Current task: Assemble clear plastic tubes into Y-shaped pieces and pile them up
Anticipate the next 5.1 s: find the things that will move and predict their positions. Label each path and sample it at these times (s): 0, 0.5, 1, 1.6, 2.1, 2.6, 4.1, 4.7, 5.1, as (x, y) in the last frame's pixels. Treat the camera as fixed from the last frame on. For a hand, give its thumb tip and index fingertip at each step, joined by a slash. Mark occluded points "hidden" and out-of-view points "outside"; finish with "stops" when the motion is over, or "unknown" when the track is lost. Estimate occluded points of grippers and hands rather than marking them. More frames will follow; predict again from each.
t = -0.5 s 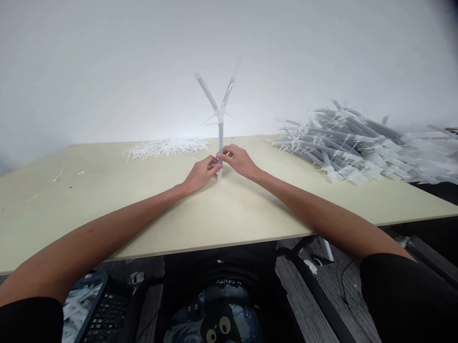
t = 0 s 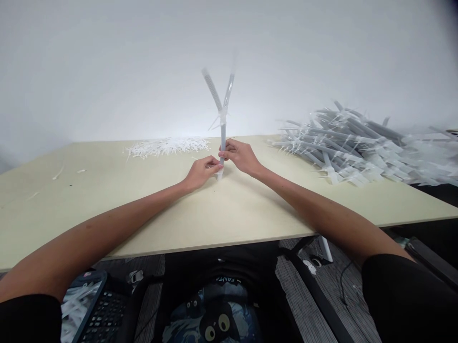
clear Y-shaped tube assembly: (223, 131) (224, 131) (223, 130) (222, 155) (218, 168) (219, 163) (228, 161) (232, 162) (228, 165)
white zip tie: (221, 162) (221, 162) (220, 162) (214, 165) (220, 185) (217, 187) (225, 192) (230, 197) (223, 198)
left hand: (223, 165)/(220, 167) (222, 165)/(221, 167) (222, 164)/(222, 168) (209, 150)/(215, 167) (217, 157)/(217, 165) (225, 159)/(218, 167) (230, 154)/(235, 161) (230, 152)/(237, 159) (225, 148)/(231, 154)
right hand: (221, 154)/(220, 151) (221, 154)/(220, 152) (222, 154)/(220, 152) (218, 154)/(222, 162) (217, 155)/(221, 166) (224, 152)/(222, 139) unknown

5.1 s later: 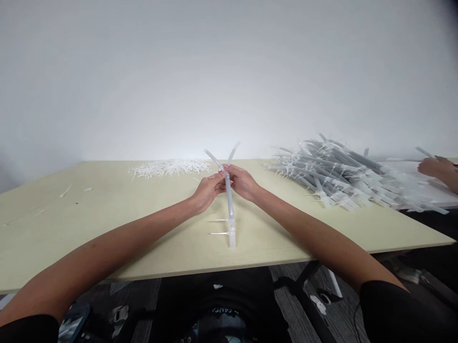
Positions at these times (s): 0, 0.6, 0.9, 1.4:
left hand: (226, 174)/(231, 178) (226, 175)/(230, 181) (225, 175)/(230, 181) (222, 175)/(224, 190)

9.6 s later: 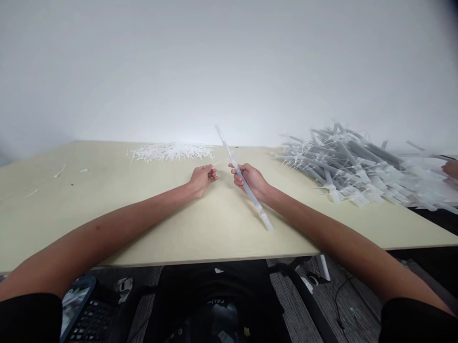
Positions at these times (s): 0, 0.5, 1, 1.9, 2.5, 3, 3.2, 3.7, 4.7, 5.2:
white zip tie: (217, 167) (227, 173) (230, 174) (232, 178) (233, 180) (232, 182) (234, 182) (232, 178) stops
left hand: (214, 166)/(214, 169) (227, 172)/(225, 175) (230, 175)/(228, 176) (231, 178)/(228, 180) (231, 179)/(227, 182) (230, 180)/(227, 183) (231, 183)/(228, 185) (232, 178)/(228, 182) (227, 172)/(224, 176) (228, 176)/(226, 179)

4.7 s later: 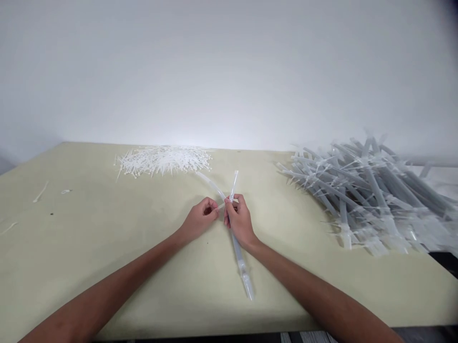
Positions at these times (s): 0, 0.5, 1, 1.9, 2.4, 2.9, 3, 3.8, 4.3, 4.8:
left hand: (219, 209)/(216, 211) (221, 213)/(218, 214) (221, 213)/(217, 214) (222, 211)/(219, 213) (220, 209)/(218, 213) (219, 210)/(216, 216) (218, 211)/(214, 216) (215, 209)/(217, 213) (219, 211)/(218, 217) (218, 210)/(215, 227)
right hand: (227, 200)/(228, 201) (230, 202)/(230, 202) (230, 202)/(231, 203) (227, 205)/(228, 204) (223, 208)/(226, 202) (222, 209)/(227, 200) (222, 209)/(227, 200) (230, 204)/(223, 199) (224, 208)/(217, 204) (227, 204)/(224, 207)

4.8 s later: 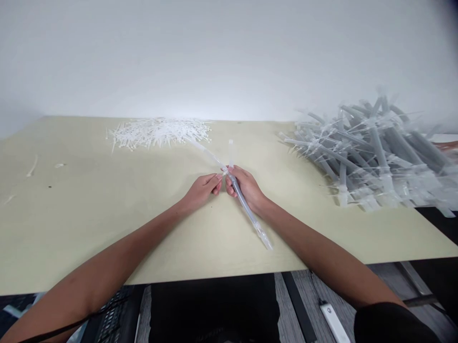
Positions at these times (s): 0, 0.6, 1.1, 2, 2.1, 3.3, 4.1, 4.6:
clear Y-shaped tube assembly: (234, 183) (236, 185) (235, 183) (239, 180) (239, 180) (240, 178) (241, 177) (239, 180)
white zip tie: (223, 174) (225, 175) (223, 177) (229, 174) (228, 174) (232, 169) stops
white zip tie: hidden hidden hidden hidden hidden (222, 177) (212, 180) (208, 165)
left hand: (221, 175)/(218, 191) (220, 175)/(223, 190) (209, 168)/(214, 174) (184, 153)/(184, 151) (183, 154)/(183, 151) (208, 180)/(218, 177) (205, 183)/(208, 185) (203, 172)/(204, 174)
right hand: (230, 168)/(227, 172) (233, 167)/(224, 167) (233, 168)/(223, 167) (239, 168)/(226, 167) (239, 168)/(226, 167) (239, 167)/(233, 160) (239, 166)/(262, 151) (232, 170)/(232, 168)

